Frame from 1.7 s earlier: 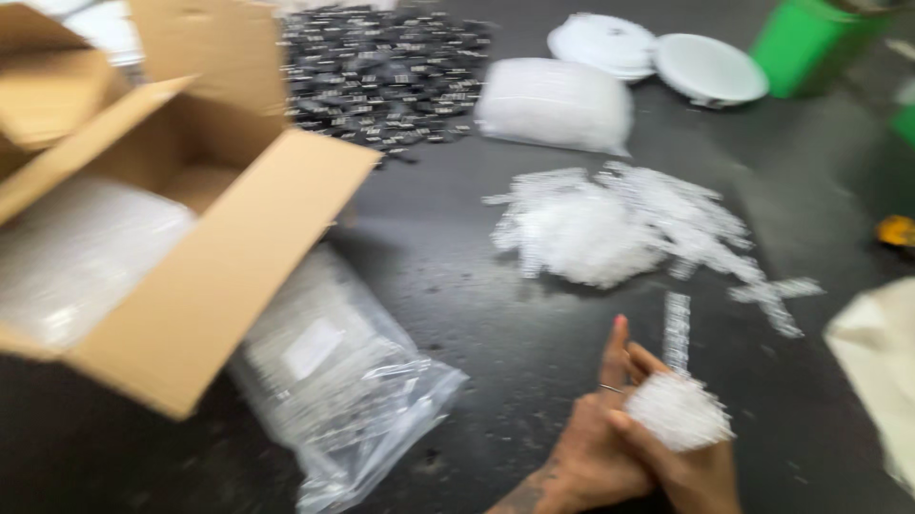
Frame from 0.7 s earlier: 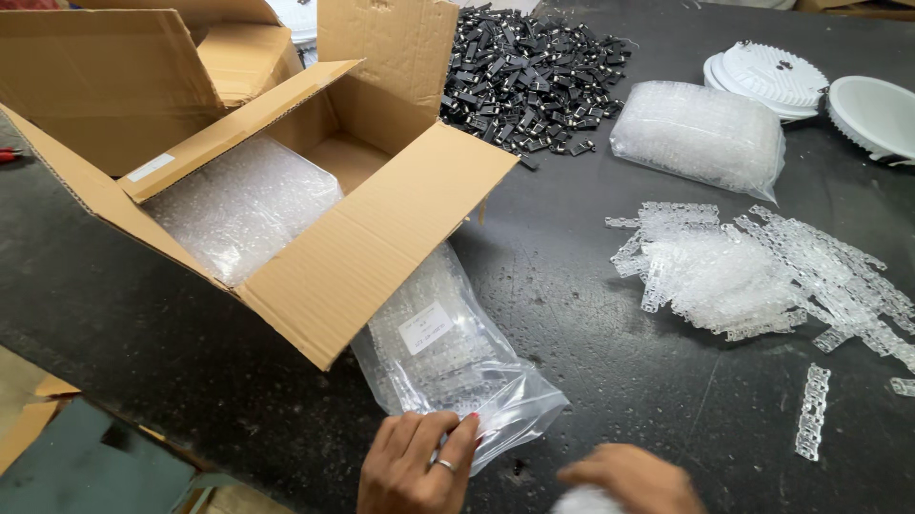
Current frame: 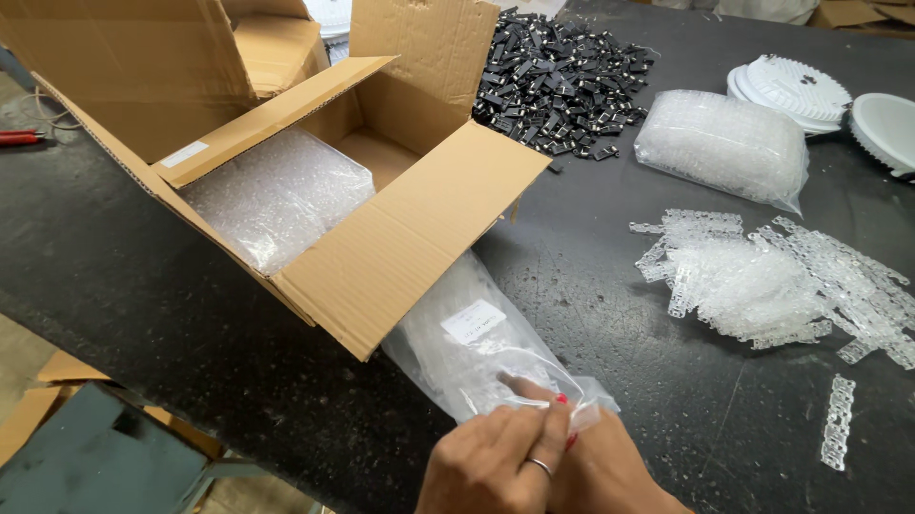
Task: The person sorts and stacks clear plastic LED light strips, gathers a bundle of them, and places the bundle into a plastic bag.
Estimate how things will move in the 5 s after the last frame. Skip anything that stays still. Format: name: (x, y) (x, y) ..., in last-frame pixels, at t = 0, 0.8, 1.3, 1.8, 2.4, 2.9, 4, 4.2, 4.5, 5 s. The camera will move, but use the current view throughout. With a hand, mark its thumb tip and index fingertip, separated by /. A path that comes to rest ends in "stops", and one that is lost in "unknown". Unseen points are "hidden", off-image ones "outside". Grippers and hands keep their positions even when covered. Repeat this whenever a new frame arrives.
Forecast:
clear zip bag of plastic strips: (483, 357) (491, 382) (580, 374) (595, 337) (628, 342) (560, 303) (547, 265) (606, 282) stops
loose pile of clear plastic strips: (751, 290) (751, 290) (751, 290) (751, 290) (751, 290) (751, 290) (751, 290) (751, 290) (751, 290) (759, 319)
left hand: (549, 437)/(549, 400) (539, 476)/(536, 441) (554, 297)/(563, 277) (605, 207)/(602, 204) (603, 379)/(553, 279) (492, 275)/(499, 282) (595, 333)/(573, 271) (704, 374)/(705, 329) (717, 335)/(703, 295) (765, 300)/(745, 261)
right hand: (526, 442)/(511, 386) (460, 434)/(430, 355) (532, 437)/(501, 346) (611, 402)/(547, 321) (590, 363)/(576, 341) (610, 241)/(606, 243) outside outside (763, 290)/(784, 241) (771, 280)/(771, 267)

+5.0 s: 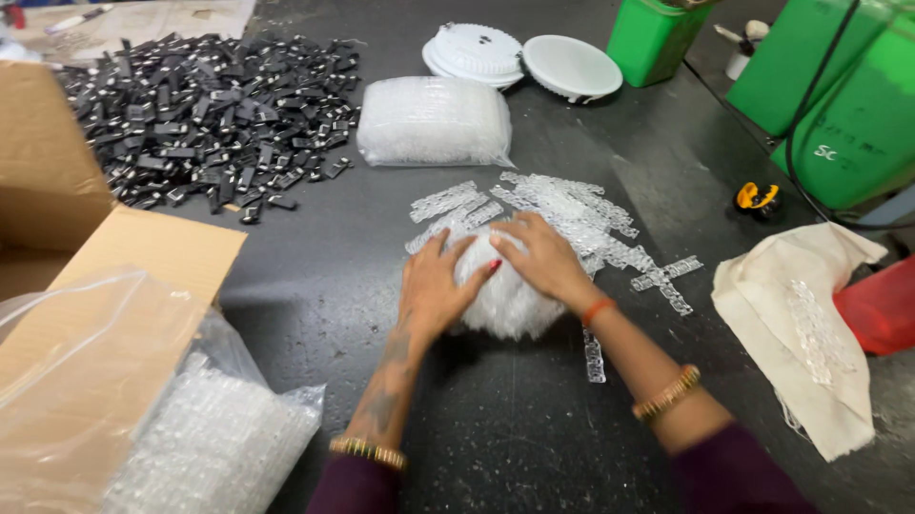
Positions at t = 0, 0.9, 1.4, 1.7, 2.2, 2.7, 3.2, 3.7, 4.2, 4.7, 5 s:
loose pile of clear plastic strips: (500, 286) (518, 346) stops
stack of clear plastic strips: hidden hidden hidden hidden (630, 399) (429, 396) (443, 398) (445, 419) (456, 433) (443, 429) (448, 430)
left hand: (494, 268)/(471, 235) (460, 378)/(477, 370) (459, 394)/(473, 393) (467, 397)/(481, 396) (515, 411)/(521, 398) (449, 380)/(458, 376) (457, 382)/(476, 386) (444, 380)/(458, 376) (445, 384)/(463, 392) (432, 379)/(444, 384) (445, 385)/(449, 387)
right hand: (493, 246)/(494, 229) (669, 436)/(639, 398) (663, 409)/(653, 384) (644, 412)/(614, 380) (638, 414)/(639, 373) (660, 448)/(646, 407) (688, 476)/(679, 447) (687, 469)/(675, 427) (590, 440)/(579, 418) (633, 451)/(626, 430) (633, 456)/(629, 438)

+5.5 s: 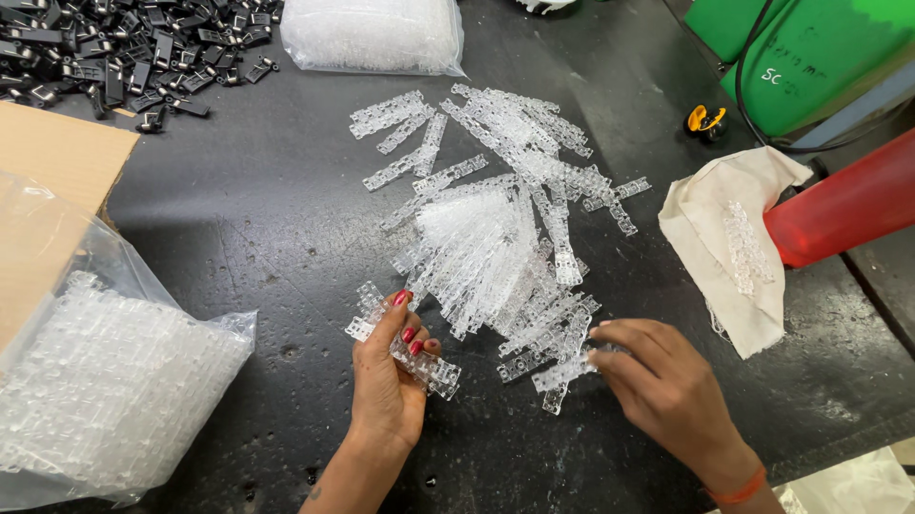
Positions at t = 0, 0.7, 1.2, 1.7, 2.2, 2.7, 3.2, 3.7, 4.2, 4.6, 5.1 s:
stack of clear plastic strips: (403, 347) (405, 348) (423, 349) (434, 353) (455, 352) (453, 348) (454, 353) (461, 349) (453, 346) (455, 341) (440, 336)
left hand: (402, 301)/(407, 301) (404, 301)/(410, 299) (411, 308)/(426, 303) (440, 318)/(455, 311) (443, 323)/(448, 286) (445, 324)/(447, 283) (433, 311)/(468, 280) (483, 331)/(470, 310) (445, 314)/(453, 292) (454, 320)/(451, 295) (447, 327)/(464, 327)
right hand: (598, 370)/(595, 357) (592, 365)/(568, 343) (551, 351)/(556, 320) (454, 361)/(462, 341) (492, 345)/(497, 312) (489, 357)/(491, 320) (533, 339)/(526, 315) (485, 367)/(484, 328) (511, 334)/(504, 315) (475, 348)/(478, 311) (449, 374)/(450, 318)

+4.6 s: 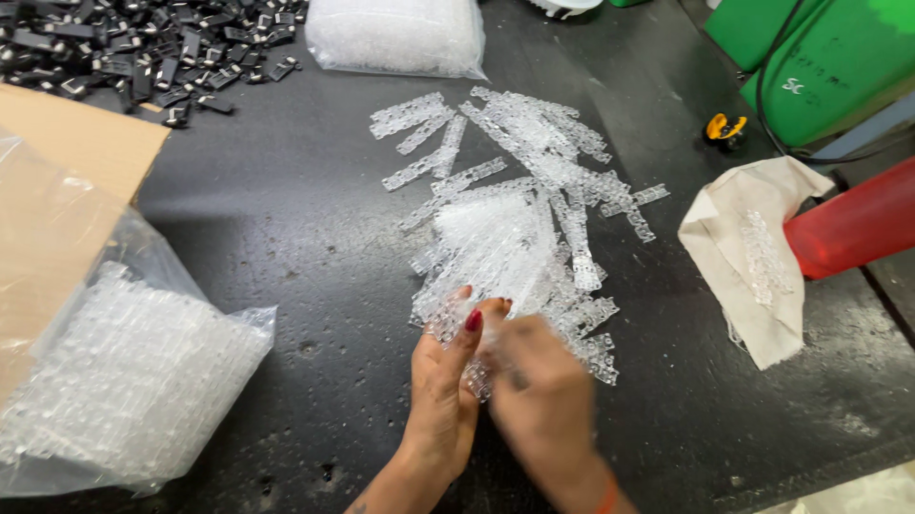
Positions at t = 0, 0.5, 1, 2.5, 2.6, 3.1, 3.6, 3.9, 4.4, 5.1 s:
stack of clear plastic strips: (469, 343) (456, 337) (418, 331) (446, 343) (444, 343) (453, 351) (448, 343) (439, 342) (438, 335) (394, 328)
left hand: (469, 322)/(465, 296) (462, 328)/(479, 328) (426, 304)/(424, 300) (488, 333)/(470, 332) (483, 328)/(472, 330) (488, 336)/(486, 336) (483, 329)/(475, 322) (450, 321)/(456, 320) (468, 321)/(454, 322) (411, 298)/(400, 303)
right hand: (489, 350)/(493, 313) (465, 374)/(467, 319) (577, 343)/(565, 318) (497, 360)/(496, 333) (493, 358)/(490, 329) (511, 361)/(487, 358) (505, 353)/(500, 347) (493, 347)/(488, 343) (466, 364)/(473, 338) (563, 376)/(573, 335)

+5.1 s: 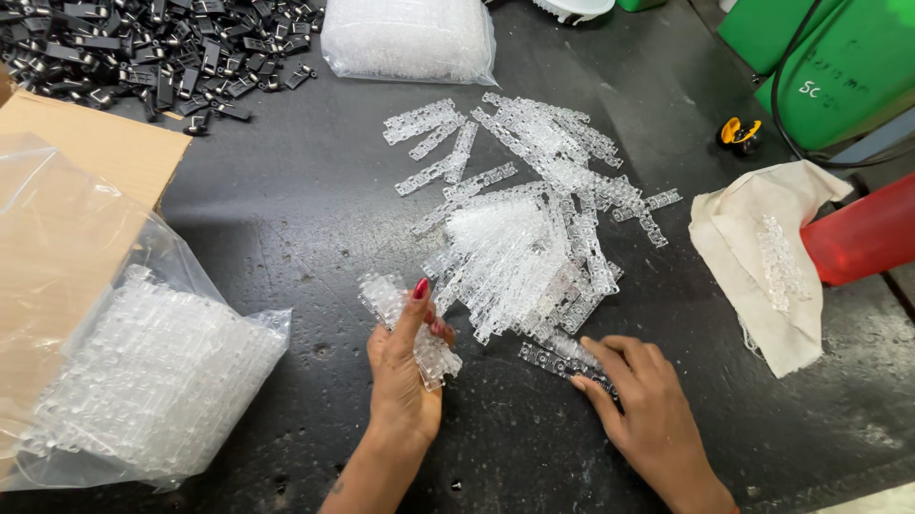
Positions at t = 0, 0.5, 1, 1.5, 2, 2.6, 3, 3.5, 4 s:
stack of clear plastic strips: (409, 328) (411, 329) (415, 329) (415, 330) (416, 329) (435, 339) (438, 330) (459, 321) (403, 324)
left hand: (426, 299)/(415, 304) (428, 300)/(417, 284) (432, 300)/(423, 290) (431, 299)/(422, 290) (433, 300)/(426, 291) (460, 309)/(447, 297) (467, 314)/(454, 301) (488, 312)/(462, 296) (427, 294)/(416, 293)
right hand: (577, 379)/(588, 338) (582, 344)/(585, 314) (611, 359)/(607, 324) (633, 335)/(623, 309) (595, 359)/(589, 327) (604, 318)/(598, 283) (472, 348)/(464, 307) (582, 372)/(594, 332) (594, 380)/(587, 346)

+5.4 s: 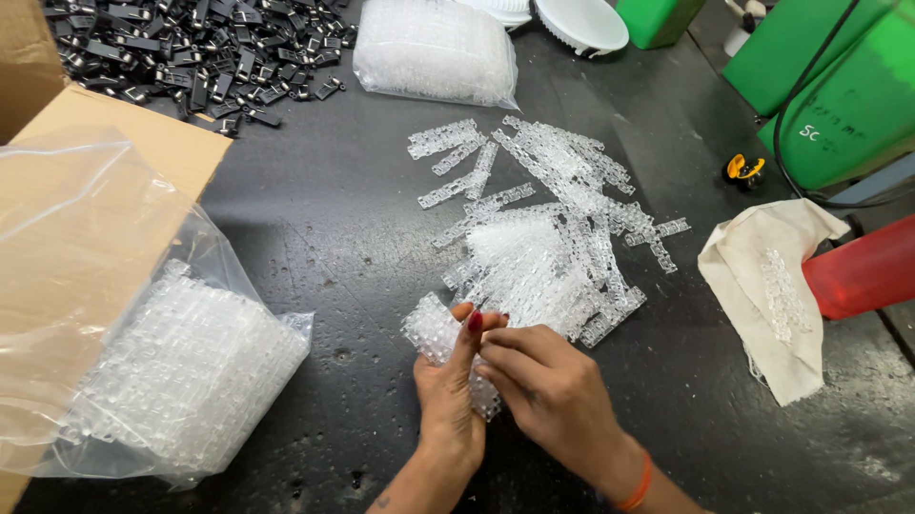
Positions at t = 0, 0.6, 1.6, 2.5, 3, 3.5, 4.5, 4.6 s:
stack of clear plastic strips: (450, 350) (412, 329) (437, 341) (411, 327) (428, 334) (461, 338) (450, 339) (446, 337)
left hand: (476, 322)/(467, 307) (427, 296)/(414, 292) (459, 312)/(449, 305) (428, 295)/(412, 286) (454, 307)/(438, 296) (490, 320)/(466, 304) (473, 322)/(428, 322) (470, 321)/(424, 318)
right hand: (493, 364)/(489, 337) (592, 349)/(570, 326) (565, 373)/(571, 341) (580, 329)/(559, 303) (594, 317)/(585, 293) (517, 323)/(510, 302) (508, 318)/(504, 307) (542, 302)/(534, 295)

